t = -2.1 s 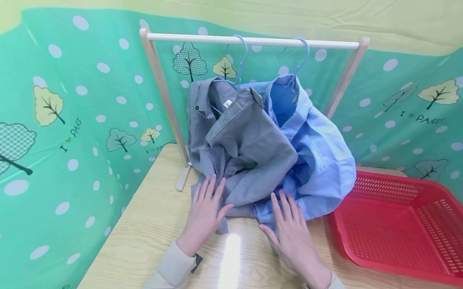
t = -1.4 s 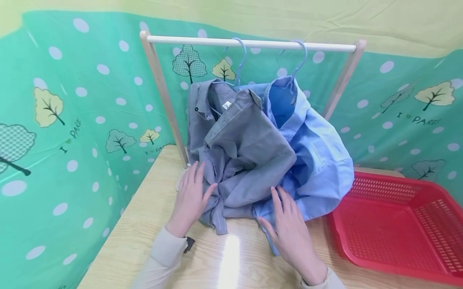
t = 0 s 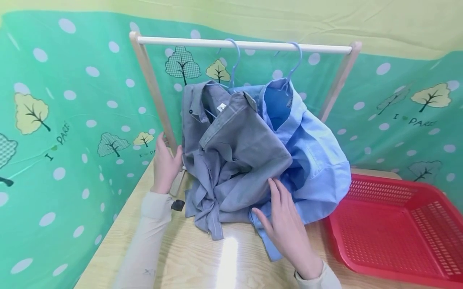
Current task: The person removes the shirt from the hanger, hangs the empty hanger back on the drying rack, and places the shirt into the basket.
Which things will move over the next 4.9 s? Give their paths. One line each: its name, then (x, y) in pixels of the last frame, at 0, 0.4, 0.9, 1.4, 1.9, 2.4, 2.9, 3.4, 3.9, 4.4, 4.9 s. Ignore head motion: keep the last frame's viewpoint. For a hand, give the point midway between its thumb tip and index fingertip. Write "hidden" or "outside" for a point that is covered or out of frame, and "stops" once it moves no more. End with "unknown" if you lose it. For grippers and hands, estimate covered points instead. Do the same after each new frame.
right hand: (260, 196) (263, 191) (264, 184) (277, 168) (274, 155) (263, 153) (263, 147) (270, 143) (275, 140) (283, 140) (291, 149)

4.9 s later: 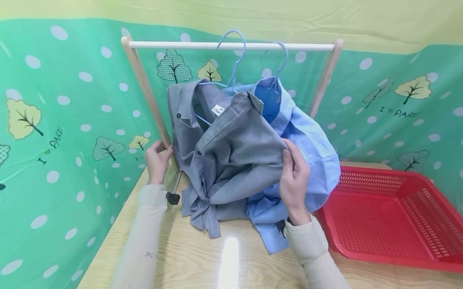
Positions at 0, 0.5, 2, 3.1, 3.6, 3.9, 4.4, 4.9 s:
grey button-up shirt: (225, 153) (229, 161) (235, 178) (232, 186) (230, 188) stops
light blue wire hanger: (228, 104) (233, 115) (239, 146) (233, 164) (231, 173) stops
left hand: (166, 144) (166, 145) (166, 144) (163, 149) (162, 145) (162, 145) (147, 142) (166, 158)
right hand: (281, 144) (289, 154) (298, 178) (295, 186) (292, 191) stops

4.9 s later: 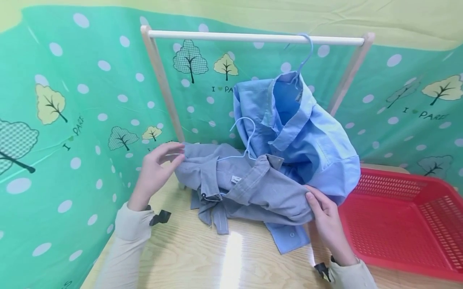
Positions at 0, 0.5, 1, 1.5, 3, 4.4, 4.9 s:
light blue wire hanger: (243, 172) (242, 172) (240, 175) (236, 177) (229, 179) stops
left hand: (180, 152) (202, 164) (202, 168) (205, 169) (220, 166) (221, 168) (223, 168)
right hand: (304, 191) (303, 191) (301, 192) (298, 191) (287, 192) (258, 173) (250, 176)

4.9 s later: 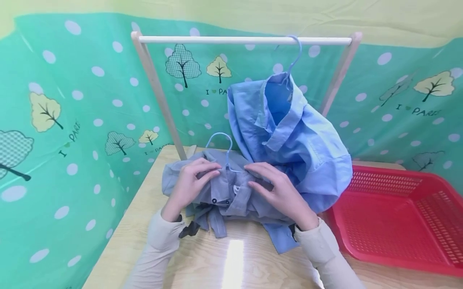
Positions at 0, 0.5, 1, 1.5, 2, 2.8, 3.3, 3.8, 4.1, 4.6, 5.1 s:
light blue wire hanger: (225, 184) (227, 183) (222, 182) (218, 182) (216, 182) (214, 180) (213, 181) (211, 179) (210, 179) (206, 178) (205, 175)
left hand: (217, 171) (218, 171) (213, 170) (208, 168) (206, 167) (202, 166) (202, 164) (200, 163) (197, 163) stops
right hand: (243, 177) (242, 179) (248, 182) (255, 186) (260, 189) (275, 193) (283, 195) (288, 199) (290, 202) (290, 207) (286, 199)

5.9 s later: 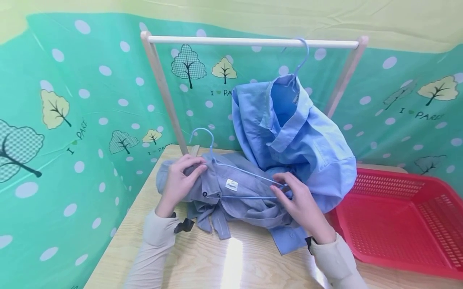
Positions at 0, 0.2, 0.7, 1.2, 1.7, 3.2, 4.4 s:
light blue wire hanger: (213, 178) (214, 179) (215, 179) (216, 178) (221, 178) (234, 178) (238, 179)
left hand: (202, 166) (204, 166) (204, 164) (200, 162) (198, 165) (183, 170) (175, 176)
right hand: (270, 186) (267, 185) (267, 187) (269, 185) (273, 186) (288, 187) (294, 187)

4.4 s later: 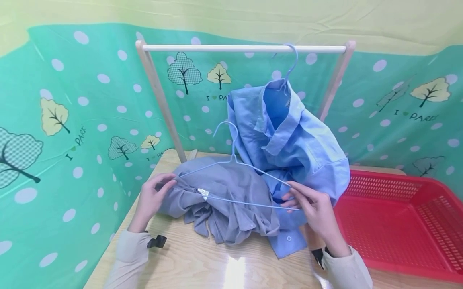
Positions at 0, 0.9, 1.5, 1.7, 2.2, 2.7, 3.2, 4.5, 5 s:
light blue wire hanger: (233, 181) (233, 183) (235, 183) (235, 183) (237, 183) (241, 182) (243, 181) (250, 182) (255, 180)
left hand: (171, 180) (168, 184) (166, 184) (167, 184) (167, 184) (164, 179) (162, 176) (165, 176) (162, 165)
right hand: (288, 189) (289, 190) (292, 191) (292, 191) (295, 190) (299, 192) (301, 192) (315, 194) (319, 195)

